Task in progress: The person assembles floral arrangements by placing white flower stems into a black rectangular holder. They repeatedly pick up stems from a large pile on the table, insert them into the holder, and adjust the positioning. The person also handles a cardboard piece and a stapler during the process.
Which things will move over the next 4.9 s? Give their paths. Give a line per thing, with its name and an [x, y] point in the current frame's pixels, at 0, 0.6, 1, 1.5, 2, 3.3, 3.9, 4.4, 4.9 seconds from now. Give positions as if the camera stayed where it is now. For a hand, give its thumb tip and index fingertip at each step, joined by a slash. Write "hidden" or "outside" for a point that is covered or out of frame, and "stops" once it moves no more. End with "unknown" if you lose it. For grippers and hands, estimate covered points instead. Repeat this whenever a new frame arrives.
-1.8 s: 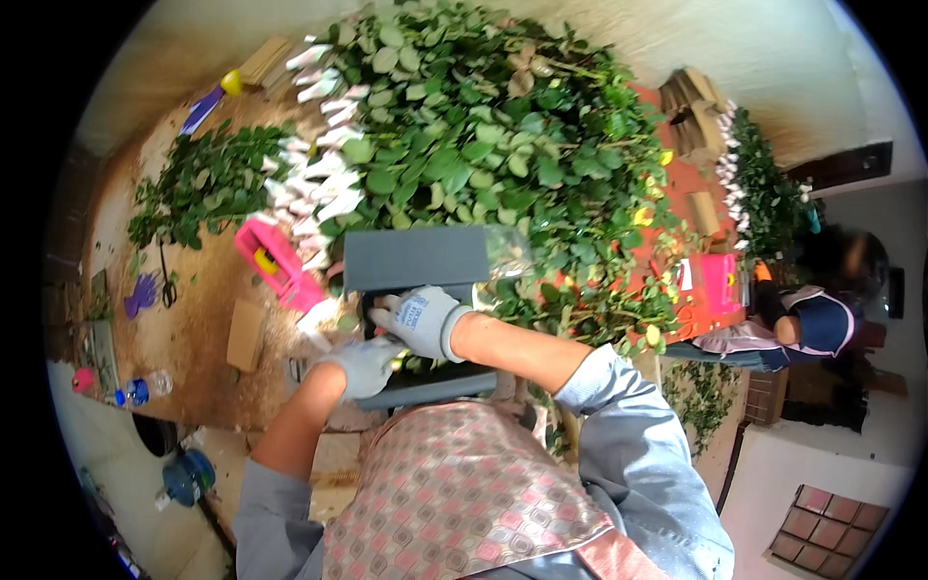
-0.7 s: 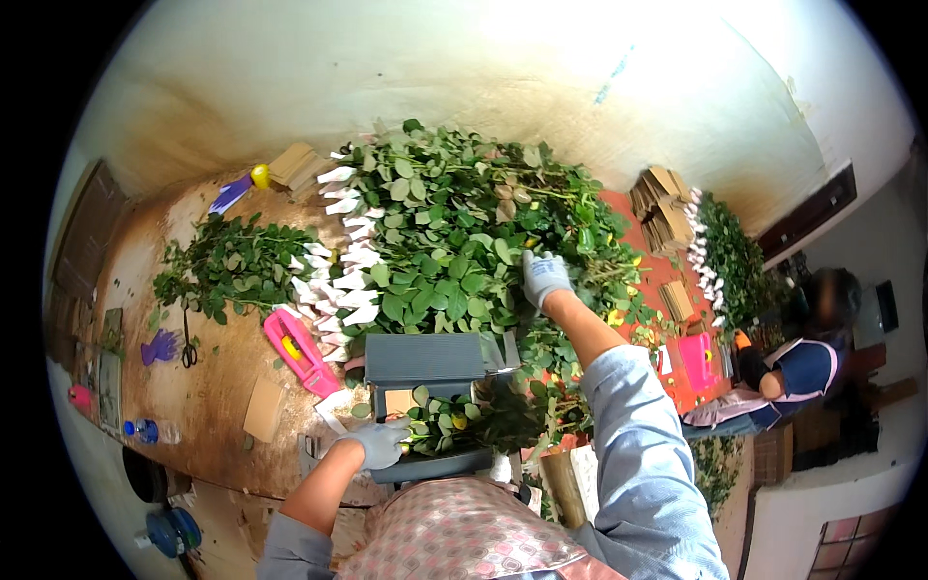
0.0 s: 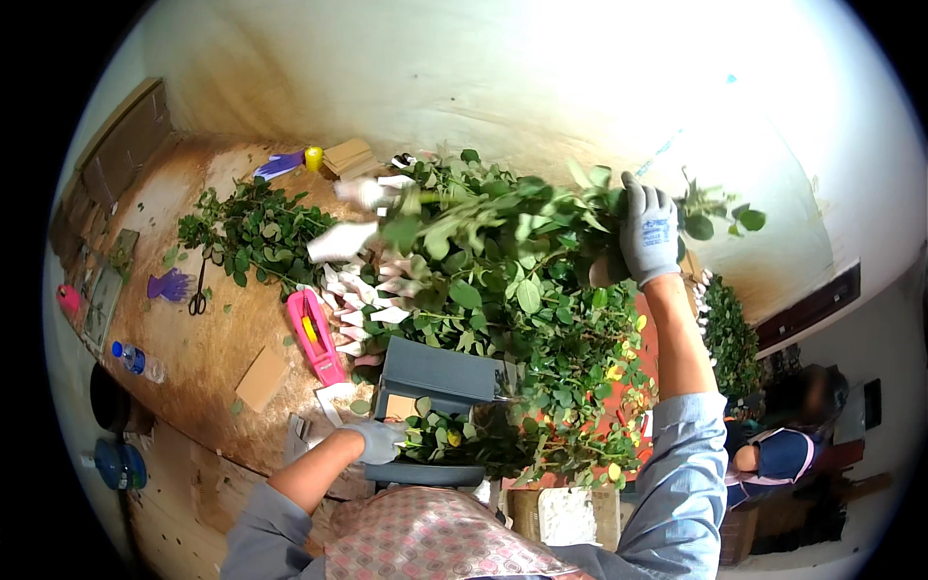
long-stemmed leafy rose: [536, 215] [556, 231] [504, 408] [479, 425] [482, 431] [484, 429] hidden hidden hidden
long-stemmed leafy rose: hidden hidden hidden hidden hidden hidden hidden [499, 325] [532, 241]
white mesh bud sleeve: [341, 241] [403, 208] [361, 392] [408, 397] [394, 411] [345, 403] hidden hidden hidden
right hand: [631, 214]/[628, 173] [632, 251]/[626, 228] [588, 410]/[575, 388] [502, 436]/[502, 424] [413, 418]/[404, 406] [408, 418]/[405, 414] [418, 398]/[408, 374] [508, 334]/[506, 323] [582, 238]/[586, 225]

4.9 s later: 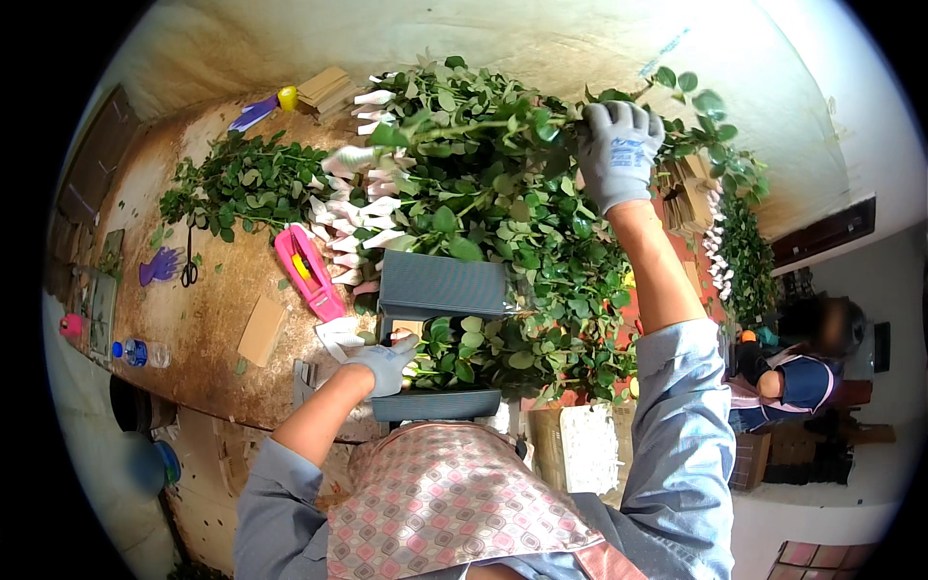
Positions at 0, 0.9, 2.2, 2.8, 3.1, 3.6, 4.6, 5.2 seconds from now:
long-stemmed leafy rose: [529, 133] [502, 339] [499, 344] [502, 343] [493, 338] [488, 341] [481, 337] hidden
white mesh bud sleeve: [348, 159] [398, 329] [399, 323] [393, 324] [314, 326] hidden hidden hidden
left hand: [407, 382]/[414, 353] [409, 383]/[418, 352] [381, 335]/[386, 319] [363, 335]/[367, 332] [291, 344]/[287, 339] [332, 375]/[317, 333] [366, 374]/[366, 371] [279, 477]/[277, 454]
right hand: [586, 127]/[589, 113] [558, 346]/[551, 336] [424, 334]/[422, 324] [424, 334]/[425, 326] [425, 334]/[419, 318] [426, 350]/[418, 328] [475, 353]/[485, 342] [597, 387]/[609, 374]

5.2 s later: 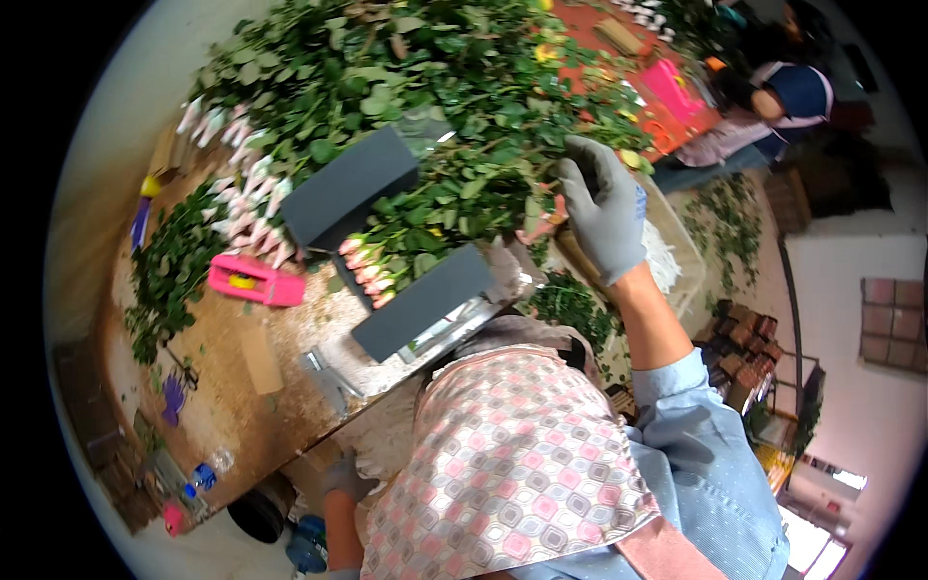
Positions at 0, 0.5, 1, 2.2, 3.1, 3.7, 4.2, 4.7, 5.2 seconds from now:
black corrugated sheet: hidden hidden hidden [451, 281] [472, 370] [420, 533] [379, 346] [453, 39] [306, 110]
right hand: [565, 167]/[571, 147] [582, 221]/[582, 206] [549, 339]/[543, 327] [449, 269]/[449, 242] [499, 404]/[483, 393] [507, 520]/[483, 481] [525, 469]/[506, 453] [545, 100]/[522, 81] [406, 139]/[383, 138]

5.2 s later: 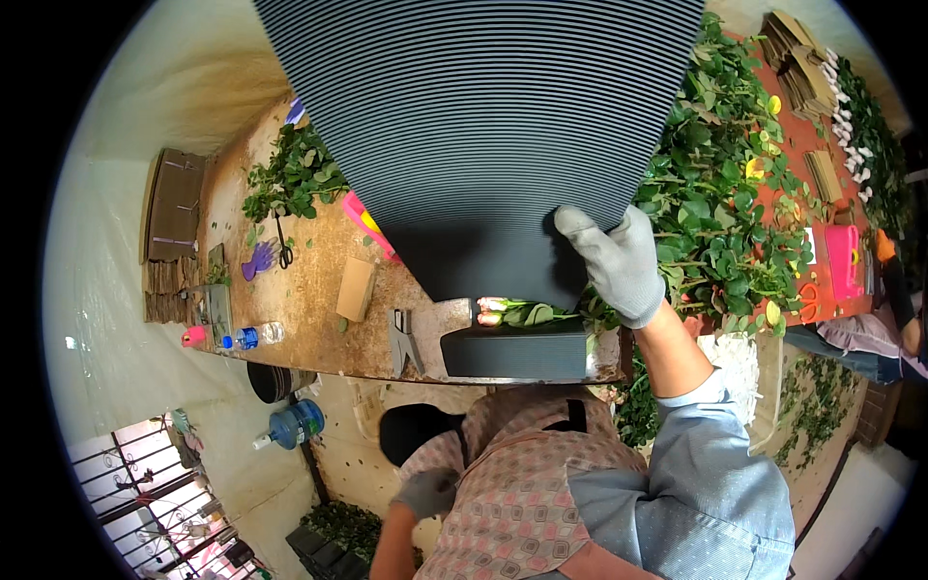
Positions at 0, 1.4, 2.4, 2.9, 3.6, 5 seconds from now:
black corrugated sheet: [490, 138] [524, 149] [561, 201] [530, 216] [546, 222] [490, 186]
left hand: [453, 484]/[450, 470] [479, 317]/[468, 320] [491, 305]/[483, 308] [486, 309]/[485, 314] [488, 309]/[478, 316] [524, 279]/[521, 236]
right hand: [576, 226]/[556, 211] [569, 256]/[564, 250] [579, 239]/[589, 228] [560, 242]/[584, 234] [506, 269]/[507, 261] [488, 281]/[486, 267]

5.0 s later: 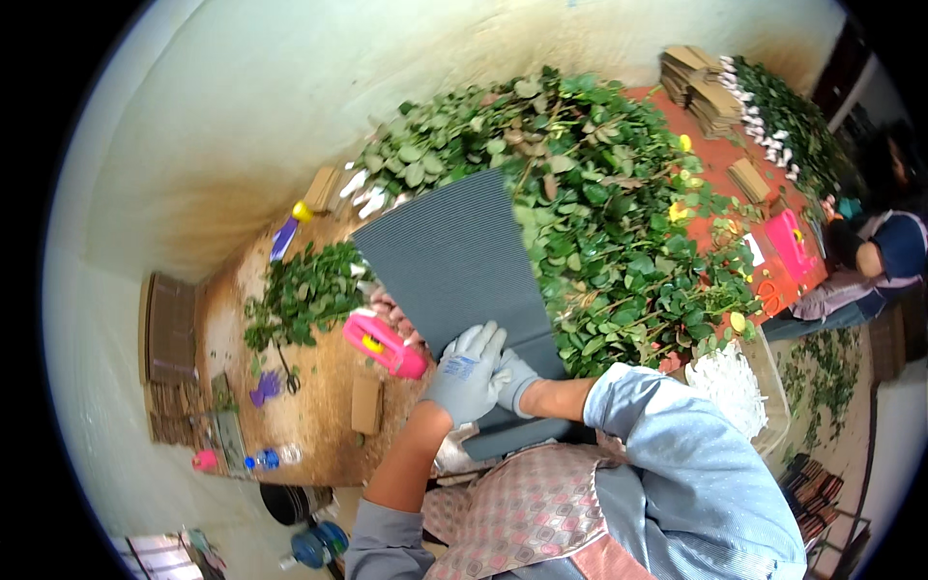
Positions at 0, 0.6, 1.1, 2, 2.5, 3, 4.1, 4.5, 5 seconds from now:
black corrugated sheet: [467, 297] [510, 349] [500, 358] [497, 356] [497, 352] [502, 349] [516, 338] [497, 350] [497, 350]
small brown cardboard piece: [367, 403] [367, 403] [367, 403] [367, 403] [362, 396] [439, 383] [510, 379] [498, 373] [495, 385]
left hand: [511, 366]/[501, 333] [515, 327]/[498, 337] [556, 555]/[601, 509] [361, 418]/[334, 405] [378, 412]/[337, 399] [443, 388]/[429, 375] [524, 437]/[516, 420] [517, 438]/[517, 422] [512, 431]/[507, 415]
right hand: [482, 377]/[478, 367] [491, 383]/[485, 372] [498, 378]/[487, 367] [504, 379]/[490, 366] [504, 379]/[490, 366] [503, 375]/[494, 364] [521, 367]/[537, 361] [509, 397]/[504, 383] [519, 248]/[504, 220]

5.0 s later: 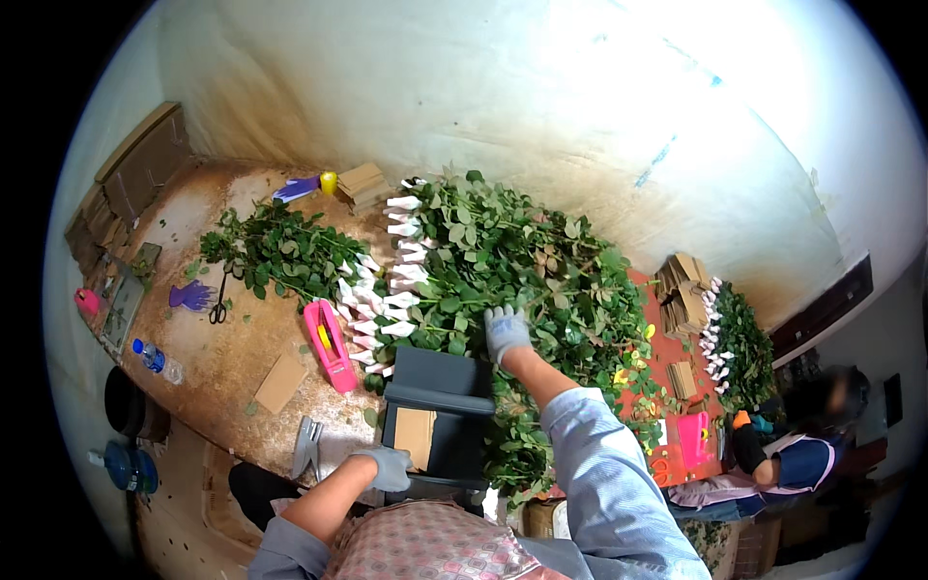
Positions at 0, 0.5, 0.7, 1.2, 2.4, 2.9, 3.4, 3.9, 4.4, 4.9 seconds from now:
long-stemmed leafy rose: [505, 316] [544, 253] [490, 324] [471, 454] [478, 481] [483, 473] [483, 473] hidden hidden hidden
long-stemmed leafy rose: hidden hidden hidden hidden hidden [487, 320] [506, 314] [476, 453] [483, 468] [482, 467]
white mesh bud sleeve: [402, 300] [422, 248] [352, 334] [397, 434] [322, 424] [311, 423] stops
left hand: [408, 483]/[404, 468] [407, 480]/[409, 470] [404, 485]/[404, 475] [399, 488]/[405, 474] [371, 464]/[374, 440] [408, 486]/[413, 474] [407, 484]/[413, 472] [410, 488]/[413, 474] [414, 492]/[414, 476] [385, 457]/[384, 452]
right hand: [489, 342]/[491, 313] [567, 263]/[561, 238] [545, 335]/[539, 304] [494, 453]/[494, 443] [418, 468]/[406, 464] [470, 333]/[469, 317] [533, 339]/[530, 324] [497, 463]/[497, 454] [425, 461]/[411, 449] [423, 459]/[410, 444]

